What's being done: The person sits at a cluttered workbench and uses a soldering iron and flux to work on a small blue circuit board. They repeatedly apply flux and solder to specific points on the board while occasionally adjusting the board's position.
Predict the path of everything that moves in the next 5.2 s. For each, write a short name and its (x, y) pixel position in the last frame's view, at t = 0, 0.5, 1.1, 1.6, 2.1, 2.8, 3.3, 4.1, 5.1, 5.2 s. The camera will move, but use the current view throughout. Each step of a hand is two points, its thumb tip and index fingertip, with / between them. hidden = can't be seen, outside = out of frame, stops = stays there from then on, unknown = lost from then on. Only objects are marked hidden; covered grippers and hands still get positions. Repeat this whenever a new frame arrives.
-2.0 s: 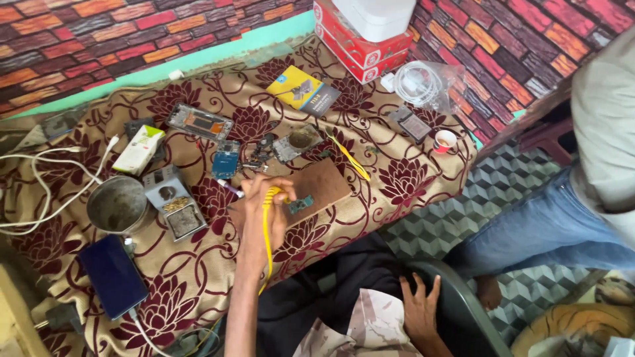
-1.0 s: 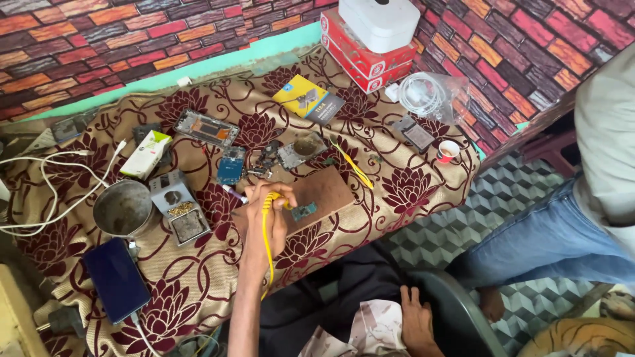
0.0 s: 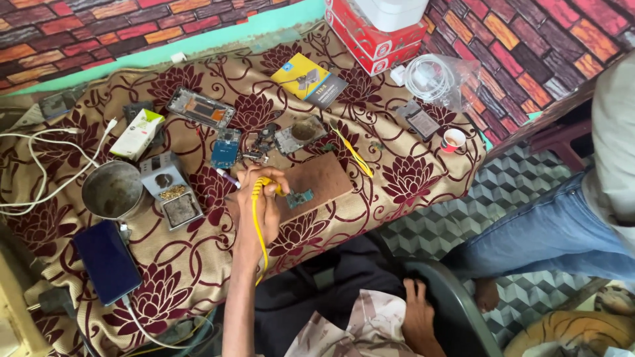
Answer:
yellow soldering iron: (271, 184) (273, 180) (269, 188) (263, 188) (265, 183) (267, 183) (261, 180) (260, 185) (382, 221) (383, 213)
left hand: (269, 184)/(280, 177) (269, 180)/(283, 171) (264, 182)/(277, 177) (259, 180)/(268, 178) (260, 177)/(271, 174) (261, 174)/(271, 171) (253, 170)/(261, 166) (254, 175)/(263, 175) (415, 247)/(415, 221) (419, 246)/(413, 217)
right hand: (396, 295)/(405, 271) (404, 319)/(408, 291) (431, 324)/(429, 321) (379, 296)/(373, 279) (364, 334)/(355, 319) (477, 312)/(451, 288) (501, 313)/(456, 282) (398, 236)/(402, 219) (398, 227)/(402, 224) (408, 219)/(408, 222)

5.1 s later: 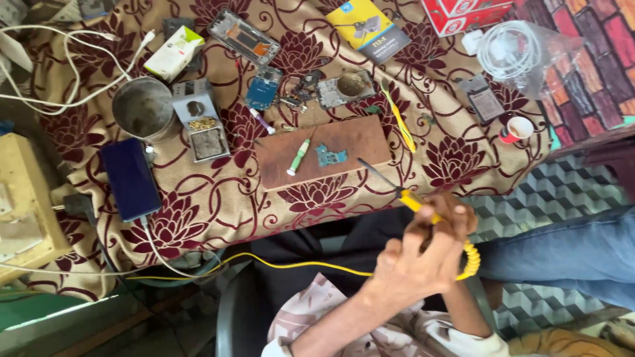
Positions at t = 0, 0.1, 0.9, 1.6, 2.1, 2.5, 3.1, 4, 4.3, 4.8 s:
yellow soldering iron: (411, 201) (414, 193) (387, 89) (429, 129) (397, 154) (398, 160) (403, 155) stops
green screwdriver with white cap: (301, 154) (301, 154) (292, 151) (289, 140) (295, 147) (295, 152) (302, 145) (295, 157) (287, 179) (286, 163)
small blue-green circuit board: (331, 157) (331, 157) (331, 157) (331, 157) (331, 157) (331, 157) (329, 152) (316, 166) (321, 163) (322, 161)
left hand: (442, 236)/(451, 210) (447, 236)/(450, 205) (283, 168)/(275, 166) (275, 142)/(278, 138) (283, 144)/(289, 142) (281, 151)/(287, 149) (285, 146)/(291, 140) (275, 158)/(282, 153) (271, 181)/(273, 175) (270, 167)/(271, 162)
right hand: (425, 210)/(429, 209) (438, 205)/(436, 207) (396, 77)/(388, 92) (459, 131)/(434, 133) (425, 145)/(408, 151) (425, 148)/(409, 152) (428, 147)/(411, 148) (427, 145)/(410, 146) (432, 143)/(412, 148) (430, 142)/(403, 156)

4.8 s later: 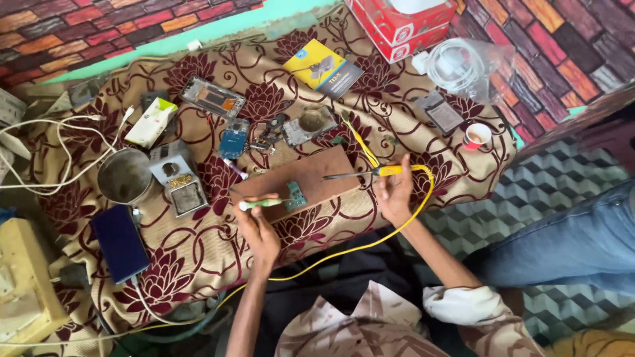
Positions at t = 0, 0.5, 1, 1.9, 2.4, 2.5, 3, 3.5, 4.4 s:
yellow soldering iron: (384, 171) (382, 170) (391, 176) (396, 177) (392, 177) (391, 178) (386, 175) (381, 176) (379, 178)
green screwdriver with white cap: (264, 203) (272, 198) (274, 202) (276, 200) (273, 200) (272, 200) (247, 207) (279, 268) (270, 184)
left hand: (255, 208)/(257, 203) (261, 199)/(265, 195) (263, 205)/(268, 199) (268, 209)/(273, 197) (267, 206)/(266, 196) (264, 203)/(265, 195) (230, 204)/(236, 196) (281, 236)/(289, 237) (264, 181)/(270, 178)
right hand: (409, 158)/(386, 175) (408, 155)/(389, 164) (420, 160)/(397, 181) (424, 164)/(401, 174) (419, 165)/(397, 179) (418, 163)/(396, 179) (412, 161)/(391, 175) (398, 156)/(380, 178) (404, 163)/(388, 173)

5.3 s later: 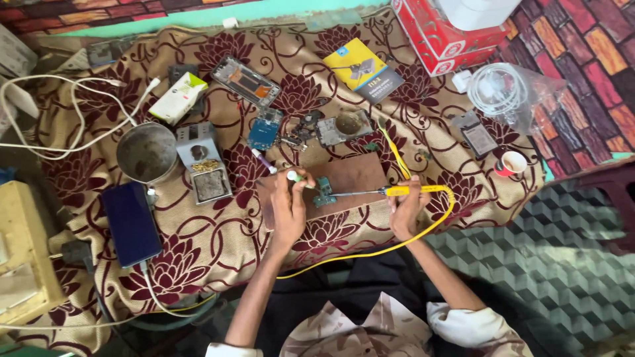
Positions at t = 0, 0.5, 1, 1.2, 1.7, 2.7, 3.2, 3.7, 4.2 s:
yellow soldering iron: (393, 190) (389, 188) (366, 183) (361, 185) (352, 182) (368, 117) (378, 120) (400, 181) (378, 190)
green screwdriver with white cap: (299, 179) (301, 177) (300, 176) (299, 177) (292, 177) (293, 174) (293, 175) (291, 178) (283, 180)
left hand: (298, 180)/(303, 173) (301, 177)/(307, 173) (299, 176)/(304, 172) (299, 177)/(304, 173) (293, 179)/(295, 173) (294, 176)/(300, 173) (292, 176)/(300, 174) (287, 179)/(296, 174) (285, 182)/(288, 176)
right hand: (417, 175)/(402, 185) (409, 174)/(405, 187) (368, 173)/(377, 180) (357, 176)/(362, 181) (340, 175)/(355, 180) (373, 103)/(373, 111) (381, 110)/(380, 122) (429, 164)/(410, 173) (401, 172)/(381, 182)

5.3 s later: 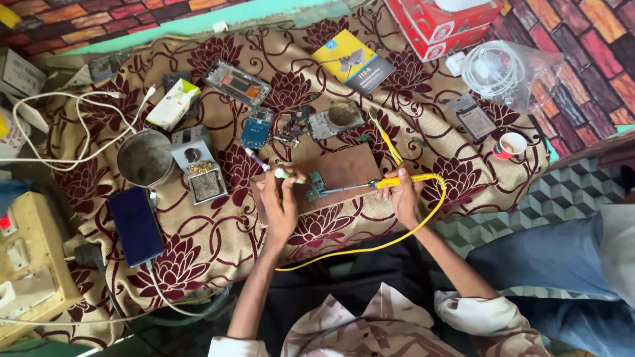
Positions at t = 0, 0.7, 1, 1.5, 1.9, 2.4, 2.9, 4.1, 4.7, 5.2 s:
yellow soldering iron: (384, 182) (383, 182) (383, 184) (360, 184) (342, 186) (350, 180) (419, 172) (387, 120) (386, 120) (407, 183)
green screwdriver with white cap: (289, 177) (290, 176) (293, 175) (293, 174) (292, 173) (293, 171) (285, 192) (316, 171) (299, 173) (294, 180)
small blue-green circuit board: (316, 186) (316, 186) (316, 186) (316, 186) (316, 186) (316, 186) (316, 186) (331, 185) (320, 186) (321, 188)
left hand: (287, 176)/(293, 171) (288, 176)/(293, 173) (291, 173)/(297, 171) (293, 176)/(298, 170) (292, 176)/(295, 170) (293, 173)/(297, 169) (283, 190)/(287, 187) (313, 168)/(321, 167) (296, 168)/(301, 166) (293, 180)/(298, 177)
right hand: (402, 169)/(386, 177) (401, 169)/(386, 174) (398, 169)/(393, 178) (362, 179)/(371, 185) (328, 180)/(345, 186) (341, 169)/(360, 184) (436, 164)/(430, 171) (396, 118)/(393, 118) (392, 119)/(391, 116) (432, 169)/(417, 176)

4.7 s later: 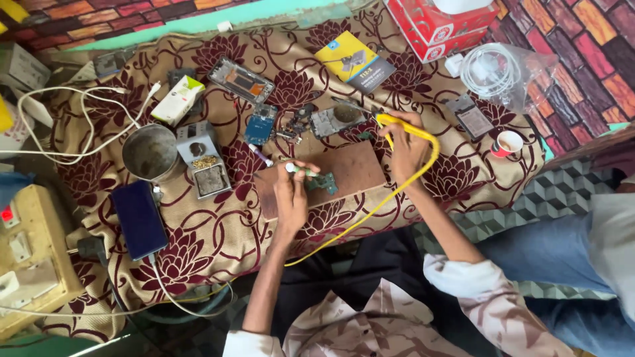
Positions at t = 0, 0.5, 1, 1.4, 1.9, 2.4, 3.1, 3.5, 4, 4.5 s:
yellow soldering iron: (386, 120) (406, 183) (398, 194) (401, 195) (399, 191) (374, 187) (378, 193) (447, 127) (389, 116) (376, 118)
green screwdriver with white cap: (301, 171) (295, 178) (294, 182) (299, 180) (305, 176) (309, 174) (306, 175) (301, 174) (307, 175) (310, 173)
left hand: (297, 166)/(303, 164) (294, 177)/(299, 175) (295, 181)/(299, 180) (302, 179)/(304, 179) (307, 175)/(313, 175) (310, 175)/(316, 173) (307, 175)/(313, 174) (302, 175)/(310, 173) (305, 176)/(313, 175) (309, 175)/(318, 172)
right hand: (392, 120)/(391, 116) (430, 169)/(416, 176) (423, 183)/(410, 188) (420, 184)/(415, 193) (419, 176)/(411, 187) (375, 174)/(391, 189) (383, 179)/(389, 192) (477, 125)/(458, 130) (393, 110)/(394, 122) (380, 107)/(382, 120)

